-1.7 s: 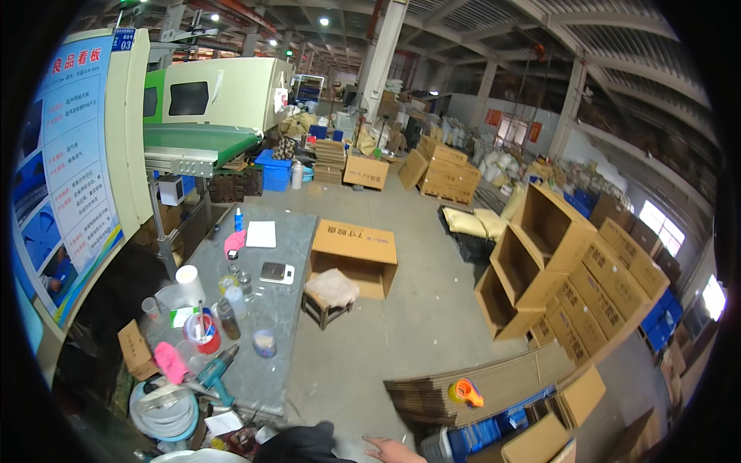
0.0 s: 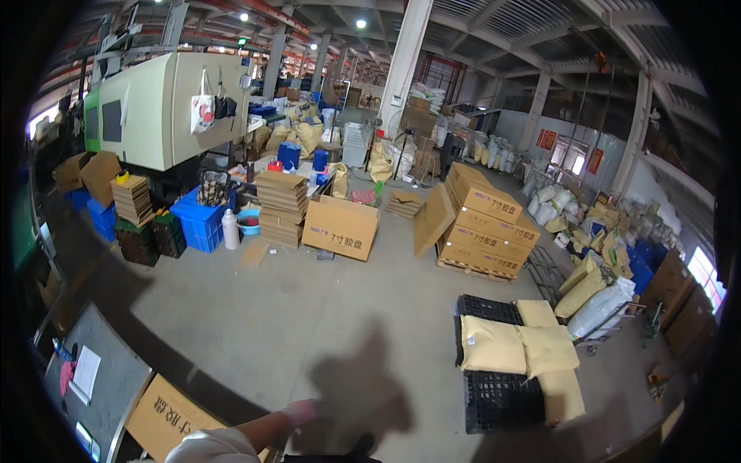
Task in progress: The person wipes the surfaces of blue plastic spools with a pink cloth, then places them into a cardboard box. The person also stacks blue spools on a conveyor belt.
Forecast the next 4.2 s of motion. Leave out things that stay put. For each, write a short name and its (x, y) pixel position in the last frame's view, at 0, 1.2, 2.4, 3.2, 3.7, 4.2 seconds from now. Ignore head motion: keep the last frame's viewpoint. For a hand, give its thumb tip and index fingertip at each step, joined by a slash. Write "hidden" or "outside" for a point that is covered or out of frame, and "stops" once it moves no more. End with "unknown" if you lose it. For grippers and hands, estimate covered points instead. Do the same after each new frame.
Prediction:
left hand: (325, 420)/(324, 415) (436, 202)/(436, 204) (371, 177)/(370, 179) (350, 149)/(348, 151) (334, 166)/(333, 169) (296, 139)/(294, 141)
right hand: outside (431, 259)/(429, 260) (410, 187)/(410, 189) (368, 158)/(368, 160) (335, 152)/(336, 152) (303, 140)/(302, 142)

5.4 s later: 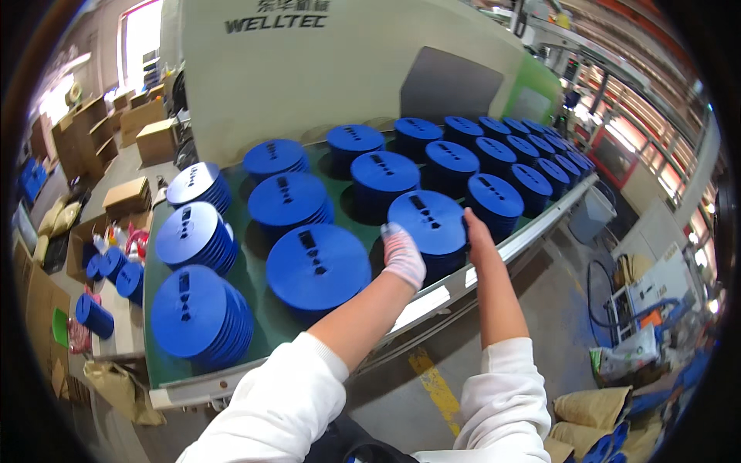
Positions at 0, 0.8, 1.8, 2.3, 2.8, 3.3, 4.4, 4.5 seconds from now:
stack of blue plastic spools: (428, 234) (330, 256) (227, 219) (195, 269) (185, 273) (148, 262) (99, 306) (103, 307)
left hand: (386, 228)/(395, 237) (262, 229)/(277, 240) (120, 210)/(178, 208) (143, 248)/(176, 257) (163, 274)/(196, 276) (147, 272)/(184, 274) (104, 332)/(111, 325) (107, 332)/(114, 326)
right hand: (465, 206)/(453, 214) (398, 217)/(379, 227) (257, 184)/(247, 213) (237, 235)/(255, 244) (250, 257)/(276, 262) (240, 269)/(236, 271) (134, 311)/(133, 316) (137, 312)/(136, 318)

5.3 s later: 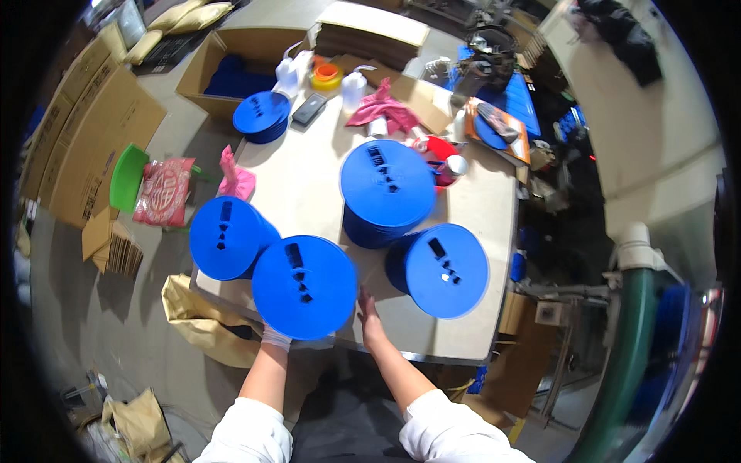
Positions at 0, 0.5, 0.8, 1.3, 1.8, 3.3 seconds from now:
stack of blue plastic spools: (306, 288) (322, 288) stops
left hand: (273, 290)/(287, 276) (348, 376)/(352, 373) (482, 433)/(482, 428) unknown
right hand: (370, 296)/(364, 287) (446, 442)/(437, 439) outside/(452, 461) outside unknown

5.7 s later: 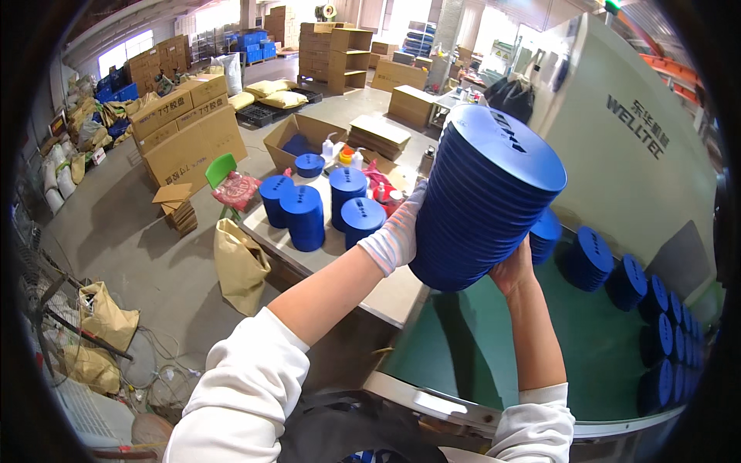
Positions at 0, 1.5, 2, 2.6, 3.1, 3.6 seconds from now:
stack of blue plastic spools: (486, 197) (227, 206) (230, 211) (232, 207) stops
right hand: (526, 217)/(490, 211) (259, 227)/(254, 231) (258, 236)/(252, 235) (256, 249)/(260, 254) (282, 434)/(284, 437) outside

